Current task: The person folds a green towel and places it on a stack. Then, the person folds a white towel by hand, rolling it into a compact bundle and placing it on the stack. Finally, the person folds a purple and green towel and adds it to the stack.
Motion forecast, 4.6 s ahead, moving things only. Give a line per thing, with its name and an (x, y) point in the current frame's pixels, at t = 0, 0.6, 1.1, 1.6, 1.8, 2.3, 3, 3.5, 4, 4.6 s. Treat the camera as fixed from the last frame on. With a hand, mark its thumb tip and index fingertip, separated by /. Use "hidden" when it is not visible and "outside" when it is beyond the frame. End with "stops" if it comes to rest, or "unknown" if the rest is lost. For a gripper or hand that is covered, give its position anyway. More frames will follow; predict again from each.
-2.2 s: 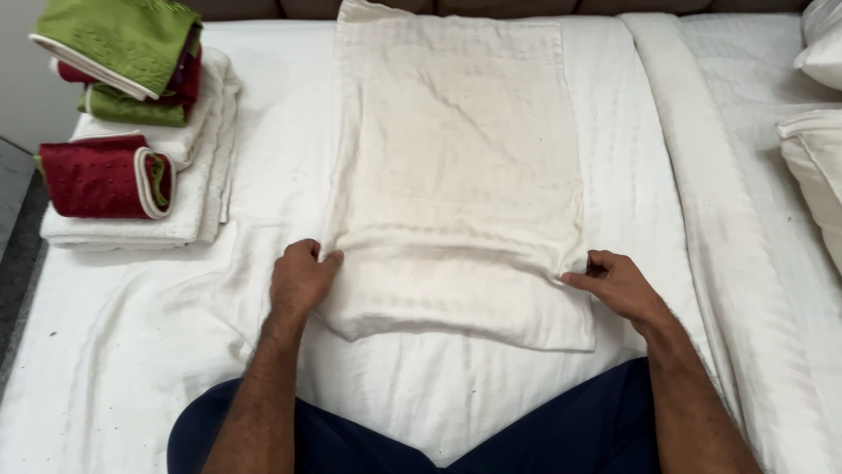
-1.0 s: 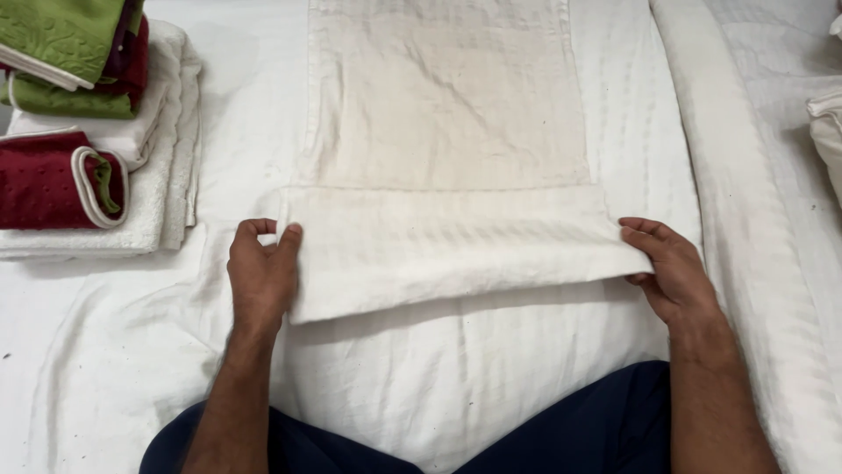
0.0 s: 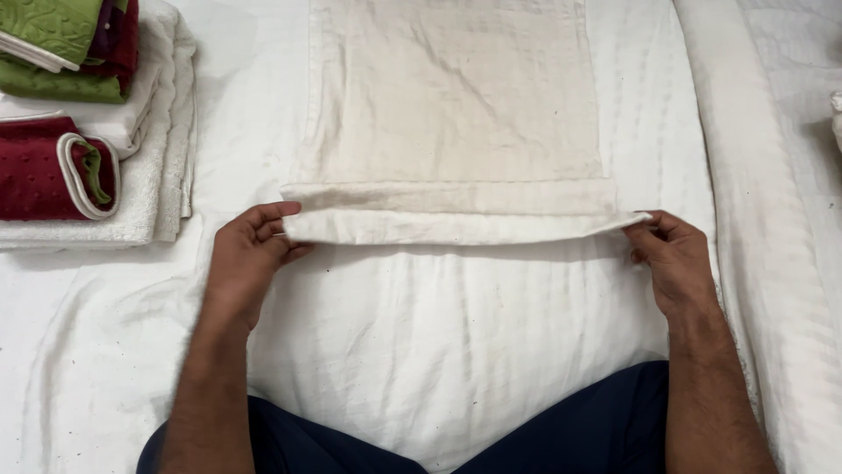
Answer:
off-white towel: (454, 132) (453, 143) (446, 160) (442, 161) (443, 164) (446, 173) (443, 160) (451, 164) (446, 165) (454, 165)
left hand: (286, 232)/(300, 209) (269, 198)/(280, 211) (282, 234)/(279, 250) (282, 229)/(276, 241) (287, 234)/(276, 241) (294, 258)/(274, 261) (297, 234)/(272, 260) (299, 241)/(276, 253) (297, 249)/(279, 254) (284, 230)/(296, 227)
right hand: (629, 234)/(627, 221) (646, 204)/(645, 209) (623, 205)/(616, 211) (586, 267)/(593, 267) (596, 270)/(602, 276) (590, 264)/(607, 278) (584, 265)/(601, 279) (603, 232)/(610, 240) (596, 245)/(609, 236) (623, 228)/(620, 226)

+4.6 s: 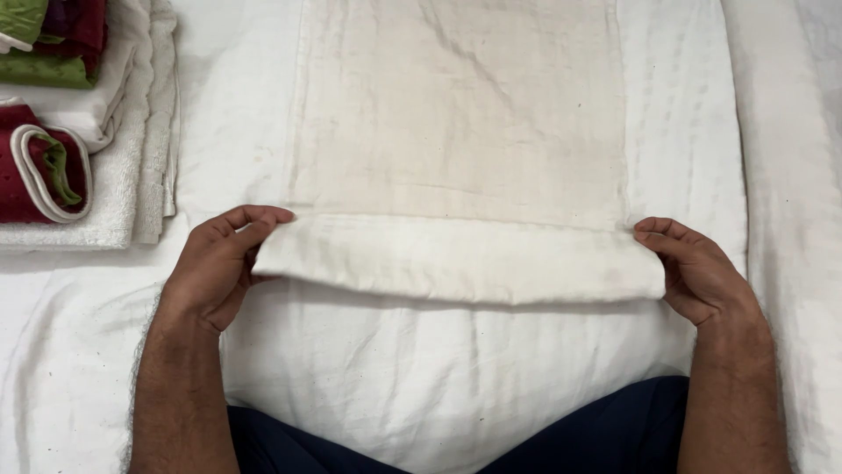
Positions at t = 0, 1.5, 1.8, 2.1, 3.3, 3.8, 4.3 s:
off-white towel: (459, 158) (451, 127) (453, 126) (453, 128) (452, 123) (467, 143) (466, 144)
left hand: (268, 225)/(282, 222) (286, 189)/(284, 185) (290, 187)/(287, 190) (288, 180)/(286, 188) (280, 187)/(263, 196) (306, 269)/(285, 263) (300, 226)/(271, 228)
right hand: (641, 234)/(638, 232) (613, 217)/(624, 241) (611, 228)/(622, 245) (615, 202)/(625, 205) (603, 211)/(613, 222) (617, 257)/(635, 268) (631, 212)/(634, 216)

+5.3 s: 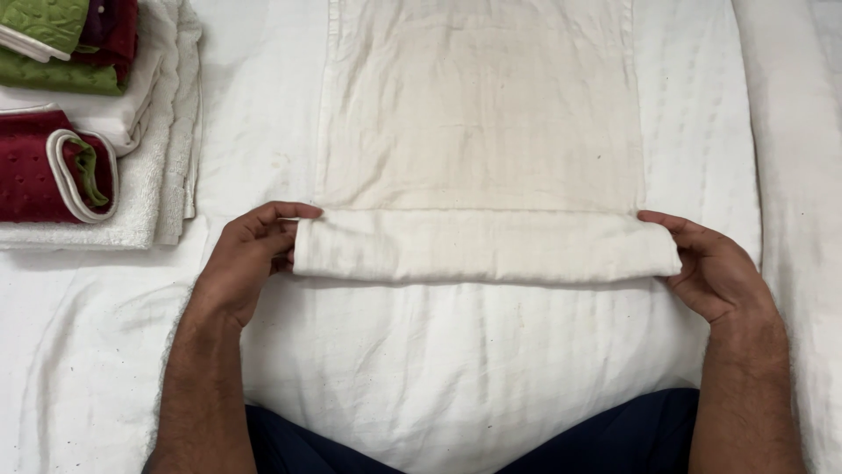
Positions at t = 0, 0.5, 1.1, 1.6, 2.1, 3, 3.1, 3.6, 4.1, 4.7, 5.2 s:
off-white towel: (483, 147) (485, 147) (486, 142) (491, 120) (487, 113) (490, 118) (487, 117) (484, 114) (487, 108) stops
left hand: (297, 230)/(317, 218) (293, 268)/(322, 231) (309, 231)/(318, 213) (339, 197)/(318, 207) (324, 184)/(316, 202) (327, 182)/(318, 197) (327, 180)/(315, 194) (324, 178)/(302, 183) (443, 219)/(435, 165) (334, 187)/(306, 153) (323, 178)/(310, 172)
right hand: (674, 233)/(646, 220) (655, 260)/(640, 225) (661, 243)/(652, 225) (653, 223)/(655, 232) (654, 184)/(662, 205) (663, 186)/(668, 191) (655, 186)/(661, 193) (649, 200)/(668, 198) (558, 201)/(562, 159) (646, 190)/(664, 169) (654, 191)/(652, 199)

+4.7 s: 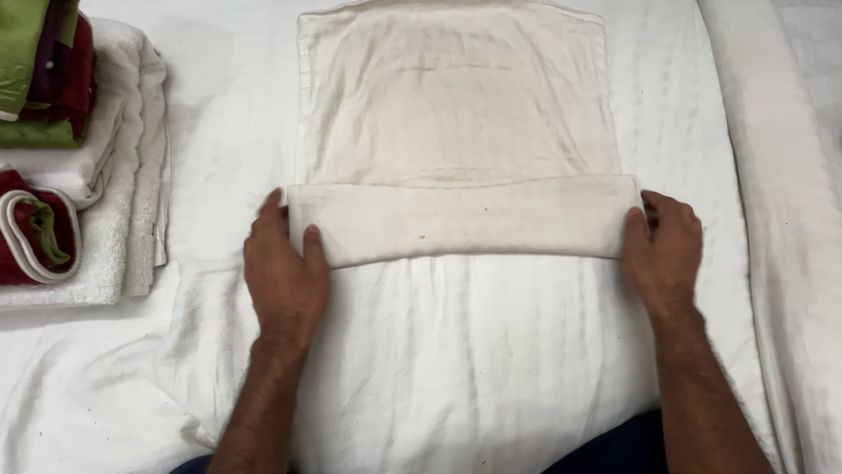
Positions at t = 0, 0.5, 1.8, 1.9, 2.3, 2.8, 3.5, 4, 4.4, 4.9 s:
off-white towel: (458, 137) (460, 139) (458, 197) (459, 198) (463, 199) (462, 198) (466, 166) (464, 164) (460, 198) (461, 198)
left hand: (308, 229)/(278, 195) (296, 220)/(285, 212) (280, 291)/(291, 287) (279, 289)/(299, 277) (268, 284)/(294, 267) (278, 295)/(289, 266) (294, 236)/(287, 238) (295, 231)/(292, 250) (297, 269)/(286, 295) (301, 274)/(278, 289)
right hand: (626, 211)/(643, 189) (634, 212)/(634, 218) (641, 260)/(657, 259) (642, 259)/(651, 257) (657, 258)/(627, 260) (638, 277)/(628, 252) (634, 251)/(643, 252) (630, 232)/(635, 241) (632, 249)/(636, 263) (636, 257)/(638, 253)

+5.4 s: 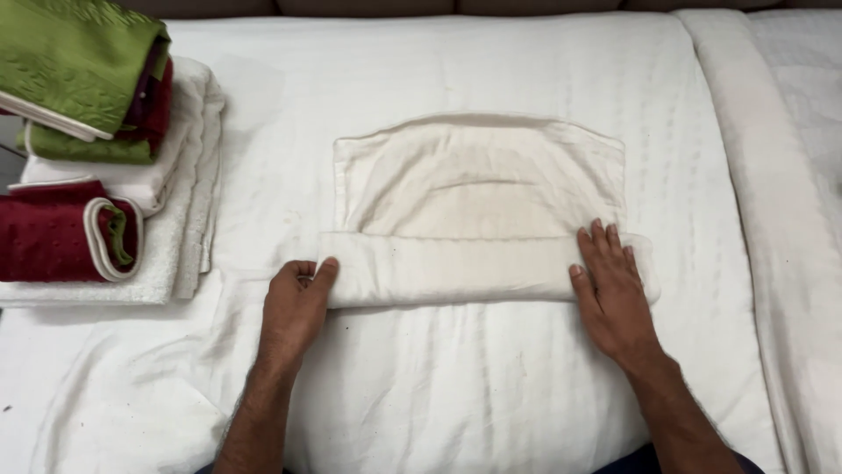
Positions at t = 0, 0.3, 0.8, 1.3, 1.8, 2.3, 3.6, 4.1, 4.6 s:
off-white towel: (482, 215) (479, 215) (476, 212) (472, 216) (471, 216) (471, 212) (479, 237) (477, 223) (474, 205)
left hand: (332, 261)/(324, 278) (331, 264)/(323, 282) (321, 238)/(313, 253) (340, 148)/(334, 164) (349, 192)/(322, 153) (317, 258)/(296, 245) (309, 288)/(312, 284) (323, 270)/(319, 249) (314, 232)/(313, 243)
right hand: (579, 269)/(584, 231) (582, 267)/(608, 230) (578, 308)/(620, 248) (575, 308)/(611, 262) (577, 302)/(607, 254) (655, 270)/(655, 257) (661, 274)/(646, 274) (643, 259)/(638, 246) (626, 244)/(634, 231)

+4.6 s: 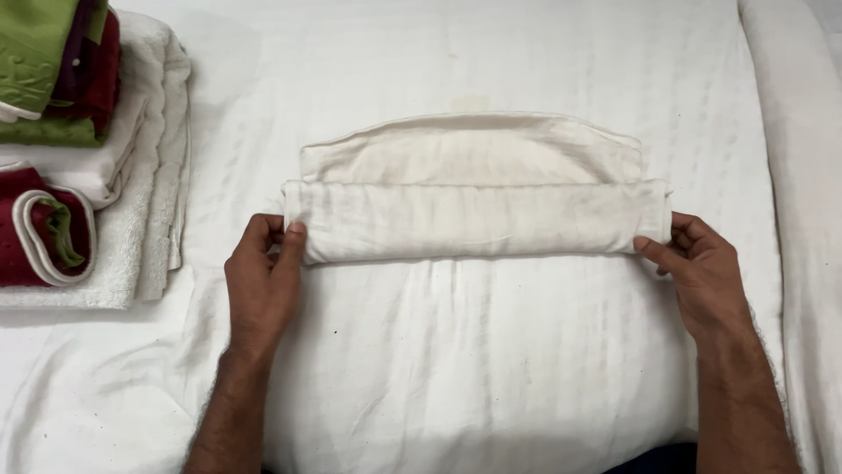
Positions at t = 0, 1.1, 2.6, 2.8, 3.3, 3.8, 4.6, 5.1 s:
off-white towel: (475, 194) (482, 211) (484, 205) (487, 223) (477, 248) (475, 239) (463, 233) (472, 232)
left hand: (299, 225)/(299, 236) (313, 236)/(295, 245) (314, 255)/(312, 223) (306, 246)/(305, 225) (303, 236)/(285, 224) (427, 262)/(417, 208) (322, 268)/(332, 197) (296, 228)/(285, 211)
right hand: (643, 236)/(652, 221) (644, 232)/(653, 245) (643, 243)/(657, 212) (670, 242)/(675, 224) (649, 235)/(659, 225) (558, 245)/(562, 205) (575, 283)/(613, 196) (661, 236)/(664, 224)

